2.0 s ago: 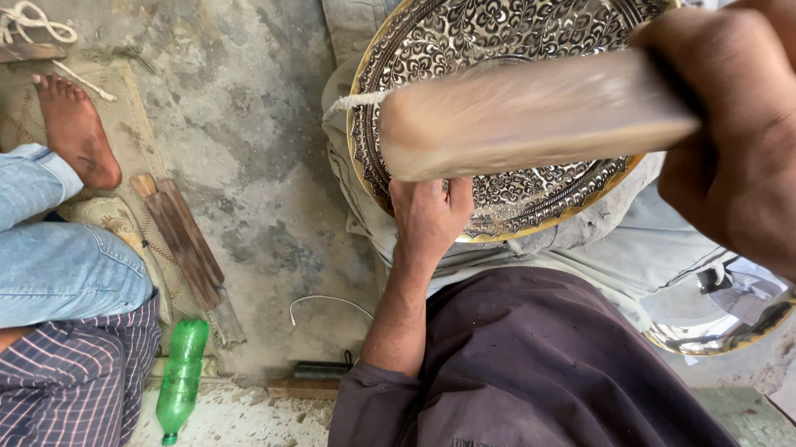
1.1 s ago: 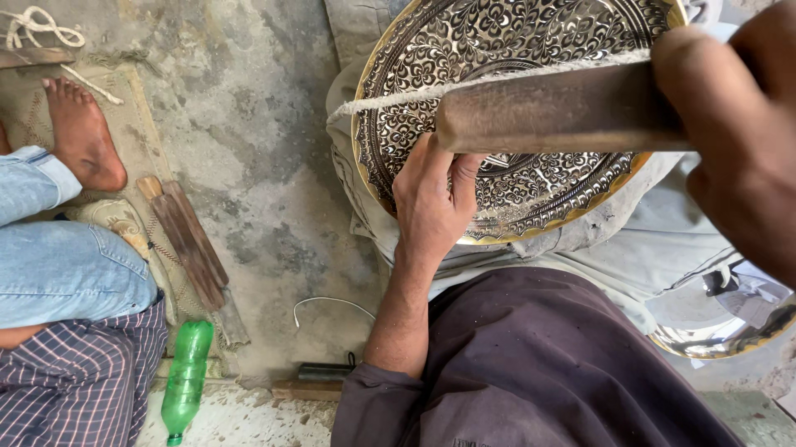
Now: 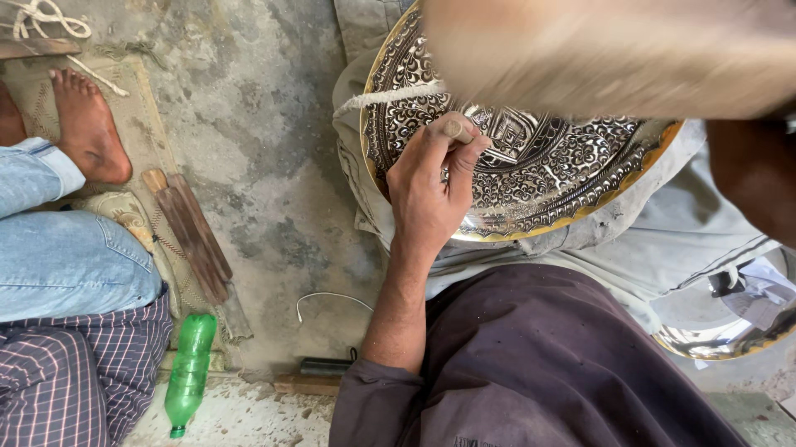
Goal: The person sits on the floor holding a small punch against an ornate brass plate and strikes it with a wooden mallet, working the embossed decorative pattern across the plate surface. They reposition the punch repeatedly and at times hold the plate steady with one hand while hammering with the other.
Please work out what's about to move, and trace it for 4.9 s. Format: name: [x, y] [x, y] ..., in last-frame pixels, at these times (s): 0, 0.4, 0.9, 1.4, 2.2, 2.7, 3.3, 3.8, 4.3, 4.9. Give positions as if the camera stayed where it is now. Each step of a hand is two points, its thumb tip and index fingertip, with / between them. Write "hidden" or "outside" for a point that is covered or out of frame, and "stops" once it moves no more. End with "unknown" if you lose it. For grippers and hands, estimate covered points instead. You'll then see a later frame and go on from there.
wooden mallet bar: [647, 50] [614, 59] [607, 47] [610, 29] outside [725, 3] [601, 69] [614, 97] [778, 200] [785, 178]
small punch tool: [458, 133] [461, 132] [466, 132] [461, 125] [458, 122] [454, 121] hidden hidden [357, 214] [467, 155]
left hand: [484, 135]/[470, 123] [484, 137]/[467, 113] [483, 134]/[468, 115] [481, 130]/[466, 114] [475, 127]/[461, 115] [472, 128]/[460, 115] [470, 127]/[457, 107] [462, 129]/[451, 105] [392, 212]/[365, 200] [497, 157]/[484, 156]
right hand: [714, 131]/[685, 54] [703, 116]/[686, 37] [690, 104]/[681, 29] [681, 101]/[685, 27] [668, 97]/[684, 29] [661, 97]/[682, 33] [652, 108]/[680, 49] [663, 134]/[699, 87] [728, 208]/[752, 204] [722, 190]/[766, 181]

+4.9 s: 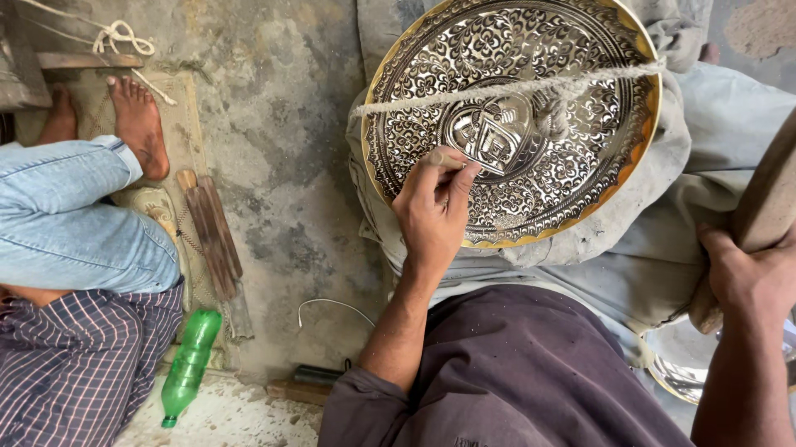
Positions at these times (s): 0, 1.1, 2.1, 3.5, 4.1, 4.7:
wooden mallet bar: [761, 211] [621, 68] [524, 72] [529, 75] [550, 60] [539, 94]
small punch tool: [448, 163] [438, 141] [440, 142] hidden [442, 142] hidden
left hand: [474, 166]/[462, 165] [461, 148]/[446, 145] [457, 145]/[445, 143] [457, 152]/[447, 146] [455, 149]/[446, 139] [456, 150]/[446, 134]
right hand: [701, 219]/[745, 214] [656, 154]/[679, 128] [608, 66]/[559, 8] [617, 81]/[554, 16] [597, 90]/[562, 22] [623, 80]/[561, 32]

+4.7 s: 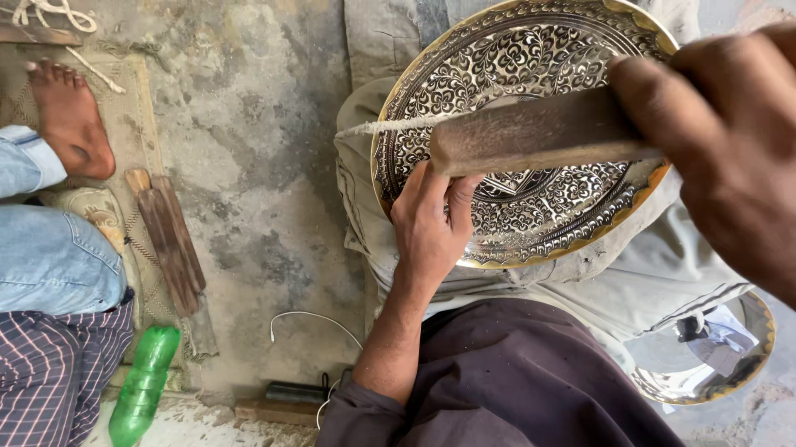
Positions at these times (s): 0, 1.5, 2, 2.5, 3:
small punch tool: hidden [434, 173] [462, 152] stops
left hand: [473, 172]/[464, 154] [461, 179]/[446, 168] [475, 164]/[464, 144] [473, 161]/[463, 151] [475, 161]/[461, 144]

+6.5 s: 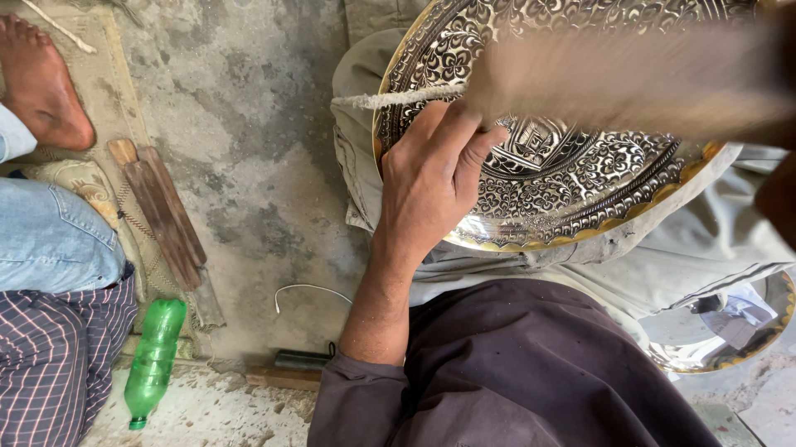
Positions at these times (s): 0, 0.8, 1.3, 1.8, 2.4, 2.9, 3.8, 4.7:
wooden mallet bar: hidden hidden [670, 132] [776, 232] [785, 241] outside [740, 195] [737, 202]
small punch tool: hidden hidden hidden [372, 193] [430, 194] [581, 138] [596, 157] [603, 162]
left hand: [497, 129]/[489, 98] [498, 130]/[492, 94] [491, 137]/[488, 108] [390, 197]/[376, 179] [460, 202]/[438, 179] [570, 169]/[593, 120] [571, 171]/[610, 144] [564, 171]/[612, 149]

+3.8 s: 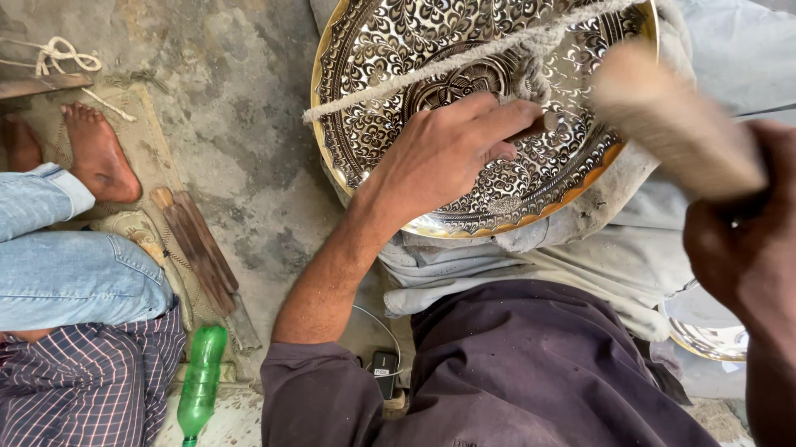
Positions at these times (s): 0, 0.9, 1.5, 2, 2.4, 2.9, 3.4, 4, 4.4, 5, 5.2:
wooden mallet bar: [703, 143] [700, 150] [670, 167] [750, 177] [730, 183] [751, 218] [753, 203] outside outside [618, 216] [616, 210]
small punch tool: [532, 127] [541, 130] [541, 138] [542, 132] [560, 146] [311, 192] [376, 203] [359, 197] [361, 206] [381, 192] [400, 149]
left hand: [514, 144]/[540, 112] [509, 145]/[544, 116] [511, 143]/[551, 124] [516, 148]/[546, 117] [513, 141]/[556, 136] [350, 186]/[328, 174] [395, 210]/[375, 195] [379, 192]/[347, 181] [380, 198]/[349, 187] [404, 189]/[384, 177] [423, 151]/[401, 136]
right hand: [714, 199]/[726, 157] [703, 209]/[727, 161] [687, 202]/[705, 182] [698, 203]/[713, 181] [681, 224]/[693, 201] [708, 202]/[716, 205] [702, 232]/[765, 203] outside unknown

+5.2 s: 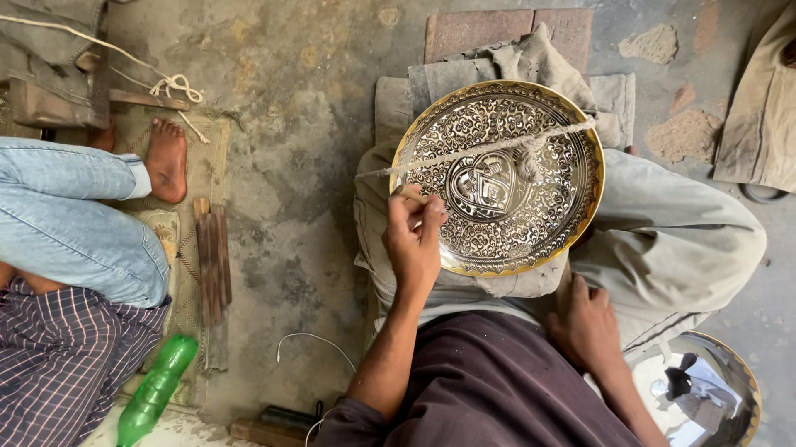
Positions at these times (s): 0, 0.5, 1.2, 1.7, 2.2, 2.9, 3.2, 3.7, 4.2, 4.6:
wooden mallet bar: [562, 292] [701, 184] [525, 134] [564, 175] [586, 258] [593, 216] [556, 188] [554, 160] [570, 176] [581, 190]
small punch tool: [420, 199] [436, 181] [443, 179] [464, 184] [511, 210] [501, 187] [480, 186] [445, 184] [467, 182] [472, 185]
left hand: [435, 203]/[423, 191] [448, 185]/[440, 179] [457, 188]/[450, 187] [473, 191]/[469, 173] [487, 202]/[514, 204] [477, 195]/[496, 183] [462, 196]/[455, 182] [460, 192]/[452, 188] [473, 195]/[470, 173] [477, 195]/[478, 177]
right hand: [548, 311]/[578, 266] [654, 250]/[705, 199] [554, 142]/[531, 105] [604, 192]/[587, 143] [600, 292]/[609, 247] [609, 252]/[607, 204] [594, 197]/[566, 152] [597, 182]/[570, 120] [614, 202]/[594, 151] [626, 218]/[609, 165]

